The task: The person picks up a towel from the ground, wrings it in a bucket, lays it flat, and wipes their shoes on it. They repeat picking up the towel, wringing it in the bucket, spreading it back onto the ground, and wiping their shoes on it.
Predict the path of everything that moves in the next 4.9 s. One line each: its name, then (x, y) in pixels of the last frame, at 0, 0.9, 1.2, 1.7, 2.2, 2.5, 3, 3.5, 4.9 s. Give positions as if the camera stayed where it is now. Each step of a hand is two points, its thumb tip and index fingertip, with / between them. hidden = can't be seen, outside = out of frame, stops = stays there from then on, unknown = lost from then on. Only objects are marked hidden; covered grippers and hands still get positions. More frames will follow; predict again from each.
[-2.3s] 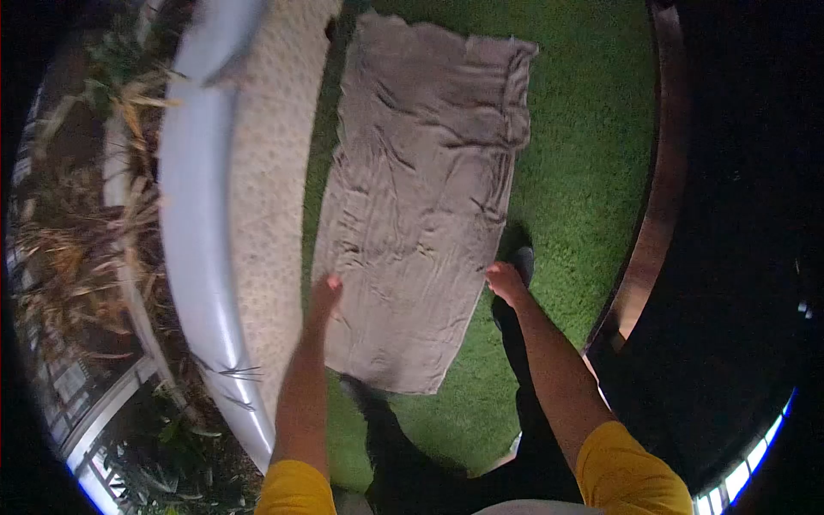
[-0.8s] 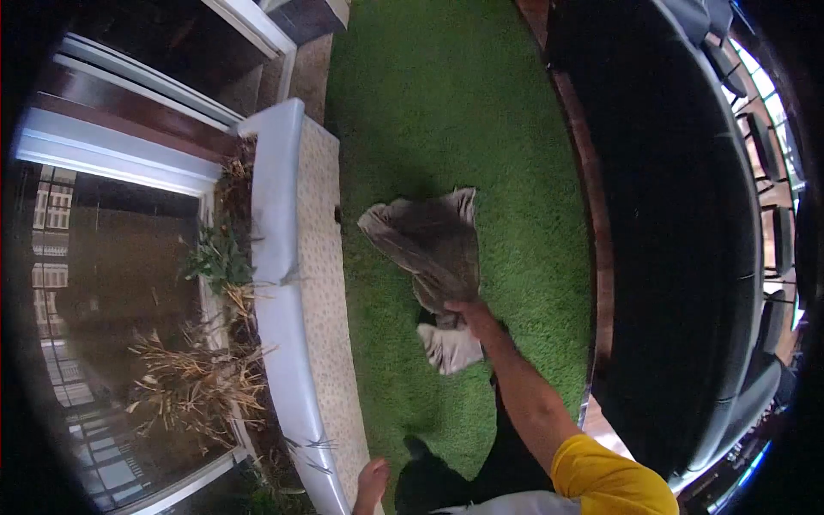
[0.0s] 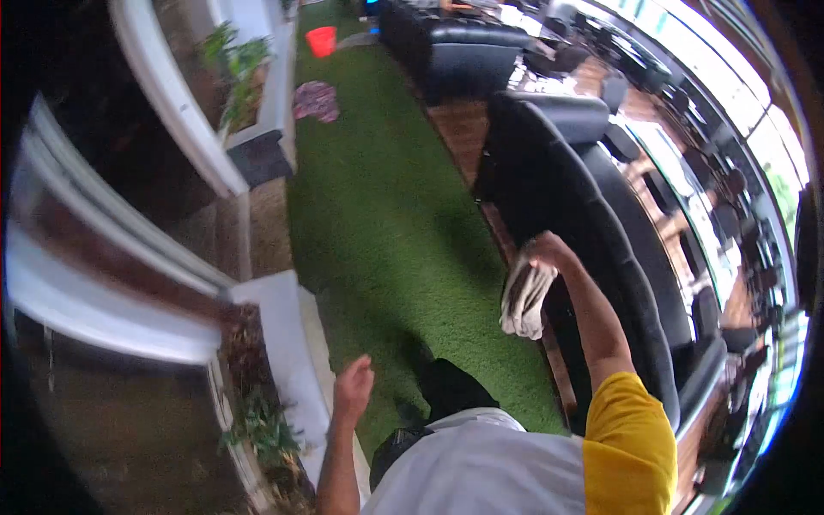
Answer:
grey-beige towel: (525, 294) (411, 44) (393, 21) (385, 10) outside outside outside outside outside
left hand: (369, 373)/(366, 361) (408, 30)/(411, 25) (385, 11)/(387, 9) outside outside outside outside outside outside
right hand: (535, 264)/(537, 257) (419, 22)/(420, 20) (392, 5)/(396, 4) outside outside outside outside outside outside/(317, 2)

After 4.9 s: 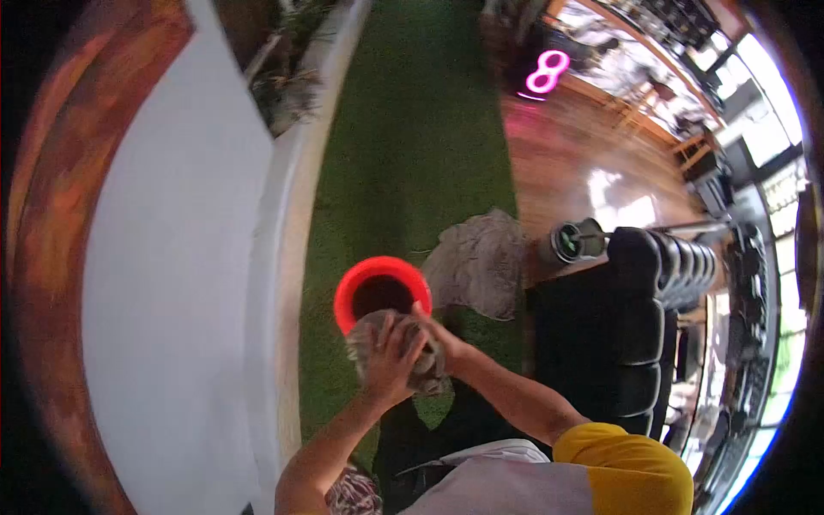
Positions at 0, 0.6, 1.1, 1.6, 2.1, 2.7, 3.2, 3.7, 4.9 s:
grey-beige towel: (399, 350) (374, 278) (365, 299) (374, 300) (380, 313) (378, 303) (390, 303) (376, 290) (374, 298)
left hand: (428, 378)/(428, 336) (367, 294)/(368, 286) (333, 313)/(335, 310) (359, 298)/(359, 297) (370, 300)/(351, 302) (361, 309)/(377, 305) (391, 284)/(392, 288) (348, 289)/(353, 287) (362, 297)/(376, 292)
right hand: (423, 308)/(394, 324) (389, 265)/(384, 303) (391, 281)/(387, 269) (397, 311)/(394, 306) (403, 299)/(395, 309) (393, 295)/(382, 284) (393, 334)/(387, 330) (396, 292)/(397, 290) (383, 279)/(381, 270)

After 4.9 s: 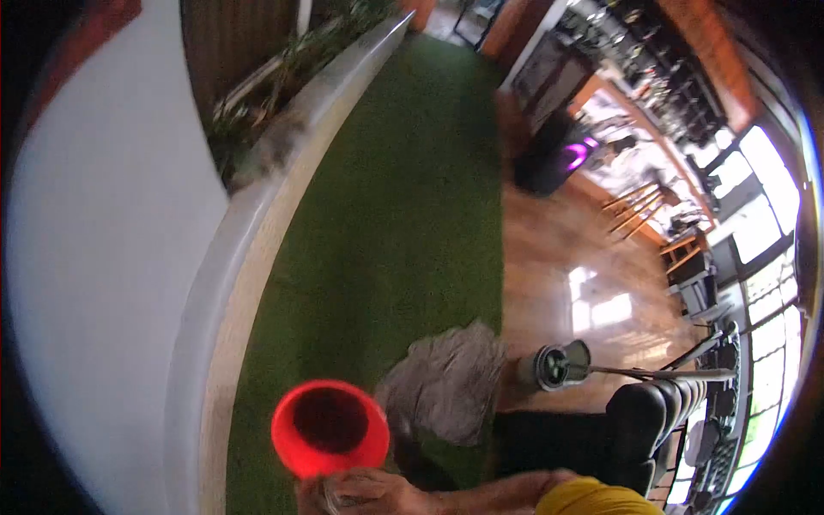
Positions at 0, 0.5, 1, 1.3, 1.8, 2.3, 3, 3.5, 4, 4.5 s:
grey-beige towel: (337, 497) (337, 459) (348, 451) (347, 473) (352, 505) (343, 501) (345, 484) (370, 495) (339, 470) (342, 458)
left hand: (318, 474)/(337, 469) (344, 442)/(343, 441) (326, 437)/(333, 440) (307, 479)/(321, 477) outside (306, 509)/(298, 493) (294, 514)/(301, 510) (316, 499)/(338, 489) (350, 451)/(348, 457) (354, 438)/(352, 442)
right hand: (354, 499)/(351, 484) (335, 505)/(327, 497) (350, 490)/(339, 482) (345, 481)/(342, 452) (362, 473)/(334, 469) (361, 502)/(357, 461) (373, 454)/(366, 430) (392, 492)/(385, 460) outside/(320, 502) (318, 487)/(311, 476)

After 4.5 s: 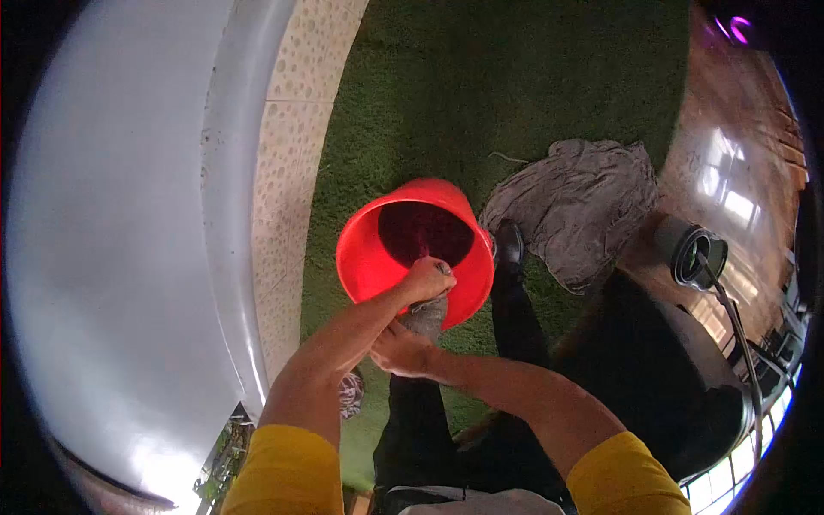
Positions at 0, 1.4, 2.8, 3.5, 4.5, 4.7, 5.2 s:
grey-beige towel: (426, 315) outside outside outside outside outside outside
left hand: (451, 284)/(448, 285) outside outside outside outside outside outside
right hand: (382, 359)/(377, 343) outside outside outside outside outside outside

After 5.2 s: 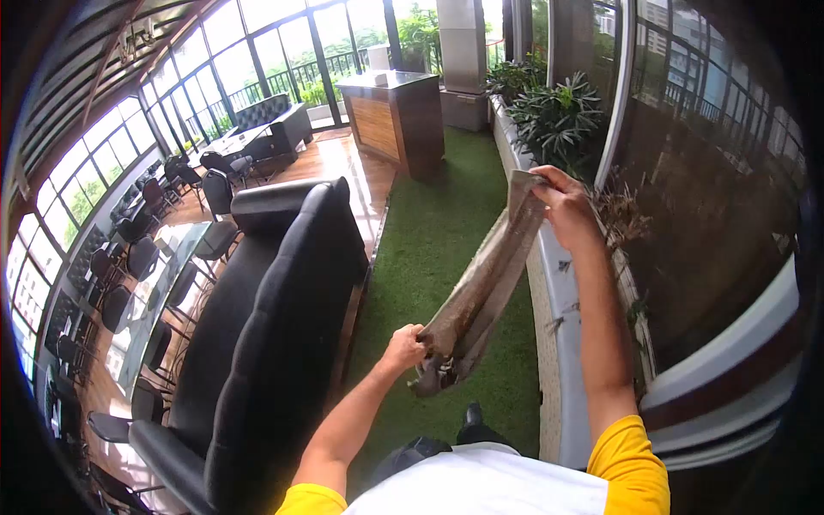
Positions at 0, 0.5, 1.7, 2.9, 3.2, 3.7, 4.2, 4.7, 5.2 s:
grey-beige towel: (479, 296) (485, 212) (441, 121) (433, 110) (432, 117) (435, 104) (424, 158) (422, 210) (422, 236)
left hand: (431, 340)/(424, 338) (418, 168)/(416, 170) (378, 59)/(372, 60) (354, 60)/(356, 58) (351, 58)/(355, 53) (350, 58)/(348, 52) (351, 150)/(355, 145) (370, 265)/(370, 264) (361, 297)/(364, 296)
right hand: (537, 186)/(529, 177) (557, 102)/(553, 97) (501, 18)/(507, 16) (499, 29)/(500, 29) (499, 35)/(499, 35) (513, 44)/(508, 45) (495, 149)/(491, 146) (485, 246)/(482, 247) (492, 292)/(489, 291)

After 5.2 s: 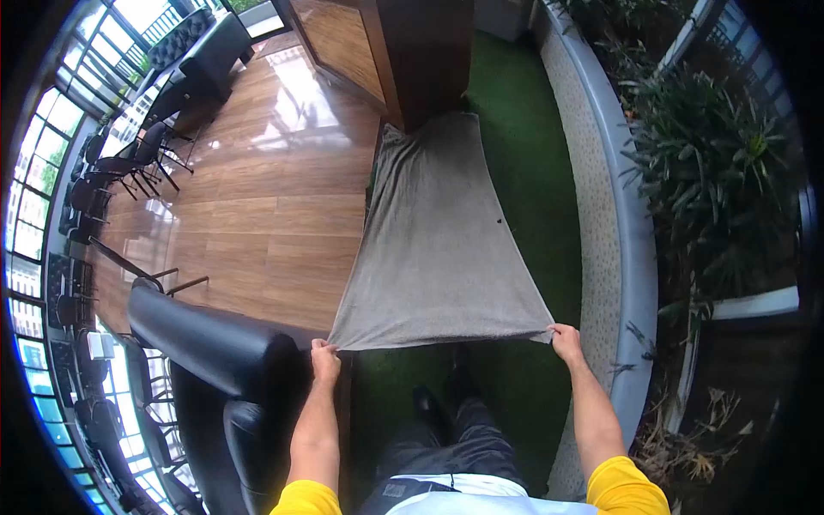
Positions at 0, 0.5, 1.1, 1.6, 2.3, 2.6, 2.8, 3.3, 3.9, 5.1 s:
grey-beige towel: (435, 245) (426, 301) (434, 320) (427, 335) (416, 317) (416, 317) (416, 317) (416, 317) (411, 334) (404, 328)
left hand: (332, 353)/(336, 349) (348, 387)/(352, 384) (354, 401)/(357, 398) (356, 409)/(358, 404) (378, 447)/(374, 443) (345, 483)/(346, 481) (333, 492)/(330, 486) (357, 452)/(353, 447) (358, 387)/(343, 387) (347, 406)/(343, 406)
right hand: (558, 333)/(551, 327) (524, 374)/(520, 369) (519, 392)/(515, 387) (511, 403)/(508, 399) (502, 462)/(503, 458) outside/(504, 514) outside/(506, 513) (517, 464)/(516, 463) (477, 381)/(489, 376) (482, 409)/(486, 411)

